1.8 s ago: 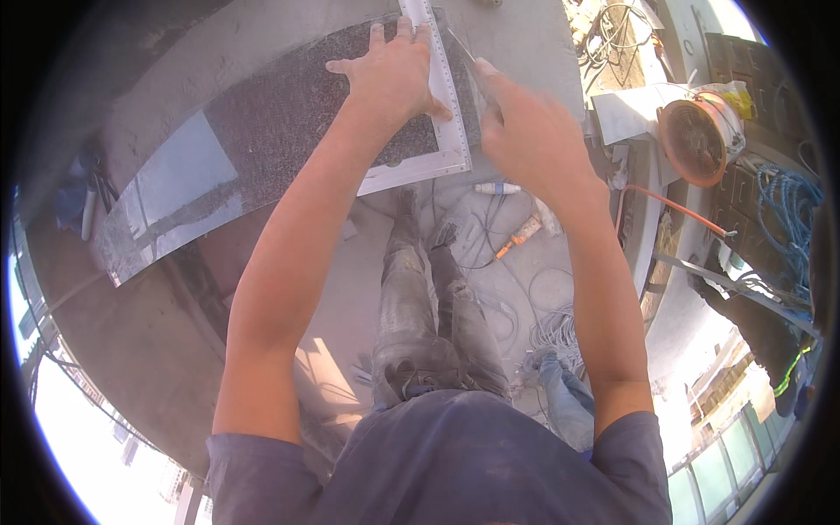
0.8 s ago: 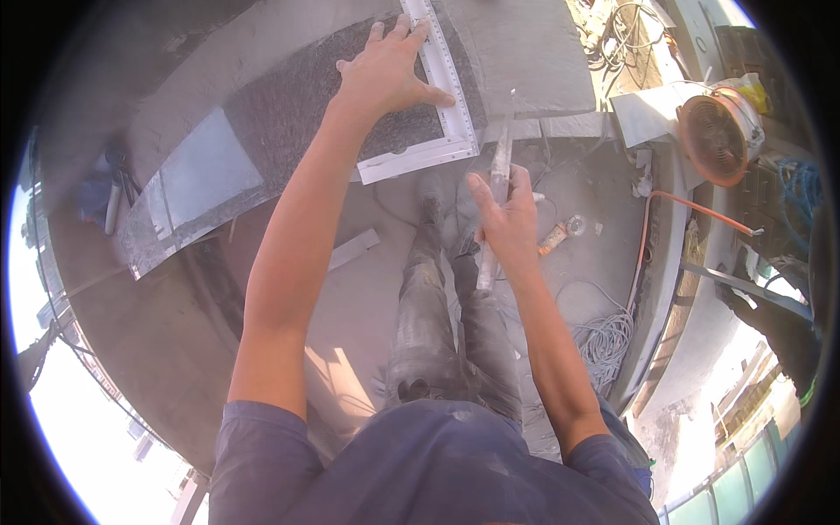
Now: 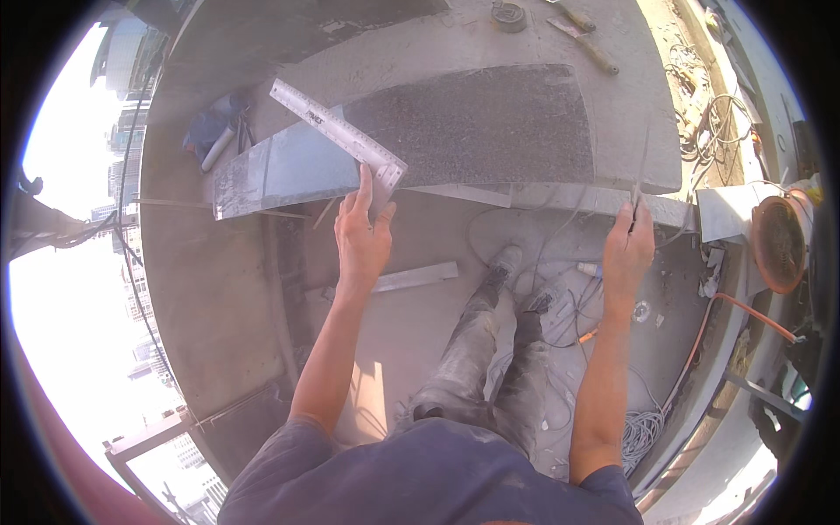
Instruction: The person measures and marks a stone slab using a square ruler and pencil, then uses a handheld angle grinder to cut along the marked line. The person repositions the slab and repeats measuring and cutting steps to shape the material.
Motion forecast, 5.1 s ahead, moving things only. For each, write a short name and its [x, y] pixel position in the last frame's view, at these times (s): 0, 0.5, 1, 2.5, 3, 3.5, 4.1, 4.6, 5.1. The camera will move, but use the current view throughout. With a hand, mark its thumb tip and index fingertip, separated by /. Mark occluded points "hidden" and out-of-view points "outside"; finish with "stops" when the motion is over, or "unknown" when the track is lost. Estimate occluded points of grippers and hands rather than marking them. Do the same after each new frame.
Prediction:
metal L-shaped square ruler: [346, 136] [264, 164] [261, 172] [280, 156] stops
long pointed metal strip: [635, 210] [636, 166] [634, 125] stops
orange angle grinder: [593, 333] [593, 333] [593, 333] [539, 395] [488, 373] [526, 204] [547, 130] [545, 110] [546, 110]
left hand: [388, 210]/[364, 169] [296, 158]/[283, 159] [270, 172]/[258, 172] [536, 363]/[537, 359] [510, 351]/[523, 345] [538, 216]/[543, 197] [540, 141]/[547, 138] [544, 60]/[545, 78] [544, 63]/[547, 83]
right hand: [626, 206]/[634, 189] [623, 108]/[638, 94] [547, 318]/[543, 319] [508, 400]/[521, 398] [475, 396]/[512, 380] [500, 298]/[538, 283] [519, 230]/[549, 216] [529, 201]/[557, 185] [530, 204]/[558, 189]

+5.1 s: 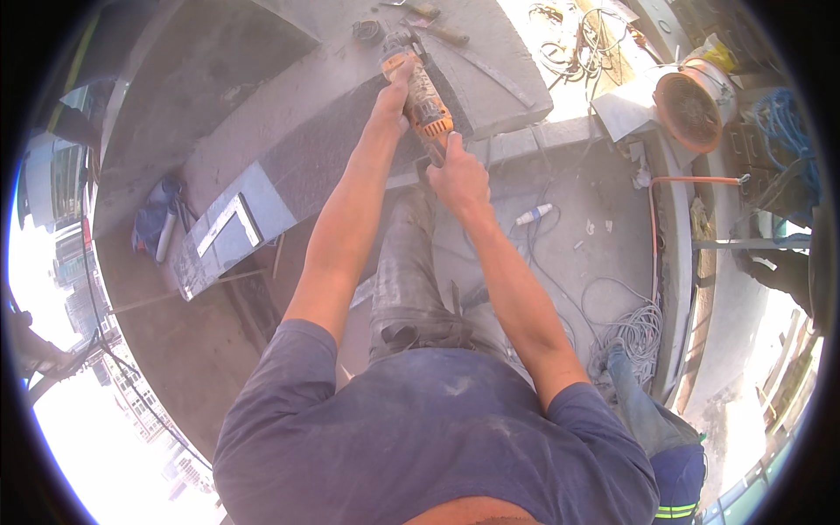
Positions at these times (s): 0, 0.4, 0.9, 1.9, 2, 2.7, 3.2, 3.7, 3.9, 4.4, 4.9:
orange angle grinder: [420, 96] [420, 97] [419, 94] [422, 105] [424, 106] [426, 105] [420, 98] [428, 114] [423, 110] [428, 113] [424, 105]
left hand: [407, 61]/[417, 74] [407, 63]/[417, 71] [408, 63]/[413, 77] [410, 79]/[419, 89] [411, 80]/[420, 90] [413, 84]/[419, 94] [407, 74]/[407, 92] [421, 99]/[427, 109] [416, 96]/[420, 107] [416, 90]/[420, 103] [415, 79]/[415, 96]
right hand: [435, 169]/[451, 149] [435, 169]/[452, 146] [433, 166]/[450, 145] [438, 178]/[456, 157] [438, 179]/[456, 159] [439, 183]/[458, 163] [435, 170]/[450, 149] [441, 190]/[460, 169] [439, 183]/[456, 163] [441, 190]/[460, 170] [440, 176]/[455, 156]

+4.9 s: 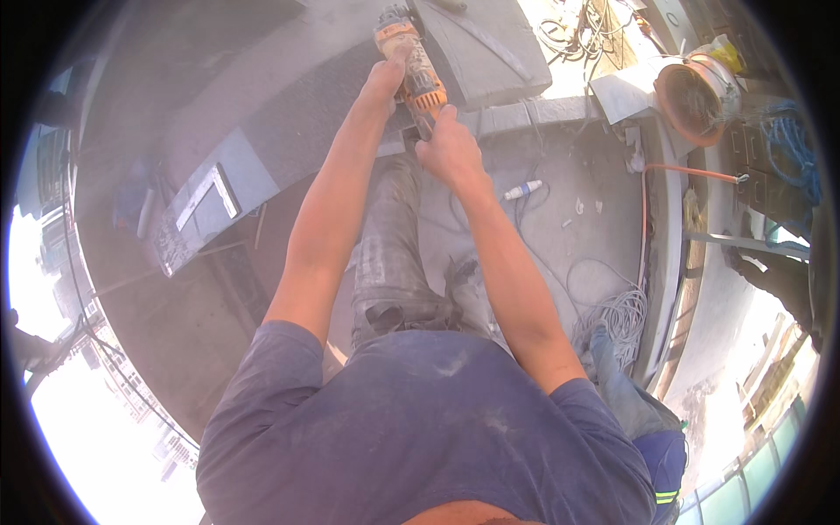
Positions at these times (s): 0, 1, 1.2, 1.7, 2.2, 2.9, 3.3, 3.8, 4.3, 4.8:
orange angle grinder: [415, 71] [415, 71] [420, 79] [418, 79] [423, 93] [419, 83] [424, 89] [423, 89] stops
left hand: [406, 44]/[405, 61] [405, 45]/[405, 62] [410, 53]/[409, 69] [412, 50]/[408, 70] [417, 64]/[407, 80] [414, 52]/[407, 74] [412, 60]/[413, 77] [413, 63]/[411, 80] stops
right hand: [428, 145]/[445, 124] [426, 145]/[445, 124] [430, 158]/[451, 137] [430, 157]/[449, 135] [435, 176]/[455, 153] [433, 160]/[451, 138] [436, 170]/[456, 147] [440, 171]/[456, 149] [439, 175]/[456, 152] [442, 180]/[459, 156]

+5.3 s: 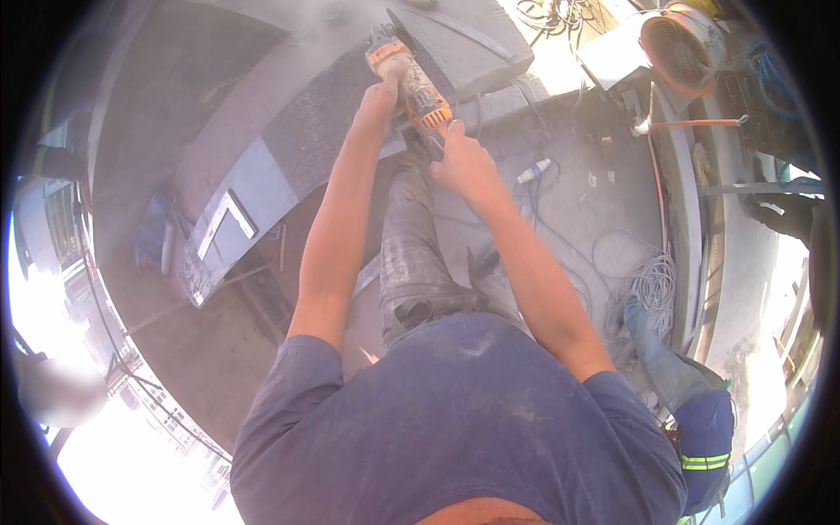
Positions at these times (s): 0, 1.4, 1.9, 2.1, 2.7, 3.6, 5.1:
orange angle grinder: [413, 88] [414, 86] [425, 103] [421, 92] [428, 108] [426, 105] [431, 111]
left hand: [399, 66]/[400, 84] [401, 61]/[407, 78] [411, 79]/[418, 91] [404, 66]/[411, 82] [414, 82]/[417, 99] [412, 75]/[416, 85] [415, 83]/[420, 98]
right hand: [443, 166]/[456, 140] [441, 156]/[454, 130] [452, 184]/[468, 159] [447, 169]/[461, 144] [455, 188]/[471, 163] [454, 185]/[469, 162] [460, 194]/[473, 170]

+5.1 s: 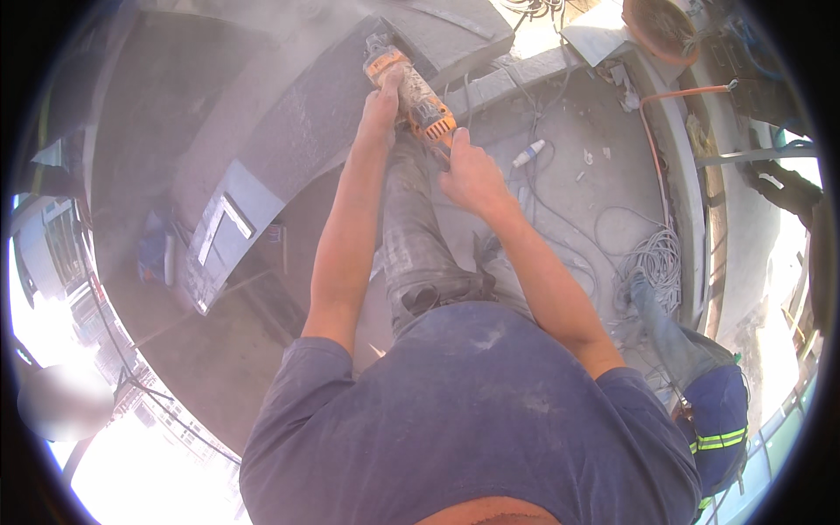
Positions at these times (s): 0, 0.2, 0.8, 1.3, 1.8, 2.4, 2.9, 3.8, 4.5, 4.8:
orange angle grinder: [415, 96] [406, 84] [421, 105] [402, 77] [419, 102] [409, 86] [427, 111] [431, 109] [418, 93] [431, 110]
left hand: [397, 70]/[403, 85] [387, 59]/[392, 75] [404, 82]/[418, 91] [388, 56]/[395, 75] [407, 80]/[411, 99] [393, 62]/[400, 79] [411, 85]/[420, 96] [417, 85]/[428, 100] [403, 72]/[417, 81] [416, 87]/[432, 98]
right hand: [450, 174]/[462, 150] [442, 157]/[453, 132] [456, 181]/[468, 156] [438, 146]/[447, 122] [457, 181]/[467, 157] [444, 161]/[455, 135] [463, 190]/[475, 164] [465, 189]/[479, 166] [453, 169]/[464, 146] [469, 190]/[481, 170]

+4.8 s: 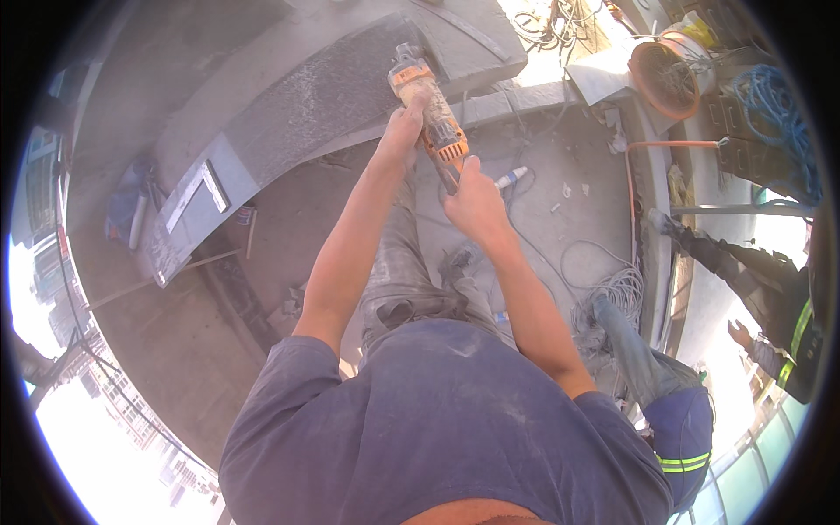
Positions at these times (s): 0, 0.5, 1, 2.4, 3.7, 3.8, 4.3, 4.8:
orange angle grinder: [432, 113] [420, 86] [433, 114] [427, 103] [436, 124] [437, 112] [424, 113] [426, 111]
left hand: [423, 88]/[434, 103] [412, 64]/[415, 78] [425, 88]/[431, 102] [418, 73]/[426, 84] [429, 93]/[434, 105] [428, 84]/[433, 97] [412, 90]/[429, 100] [420, 94]/[434, 101]
right hand: [454, 195]/[468, 178] [439, 159]/[453, 141] [450, 196]/[467, 176] [444, 182]/[461, 162] [454, 202]/[470, 181] [454, 193]/[470, 173] [439, 192]/[456, 169] [445, 196]/[462, 174]

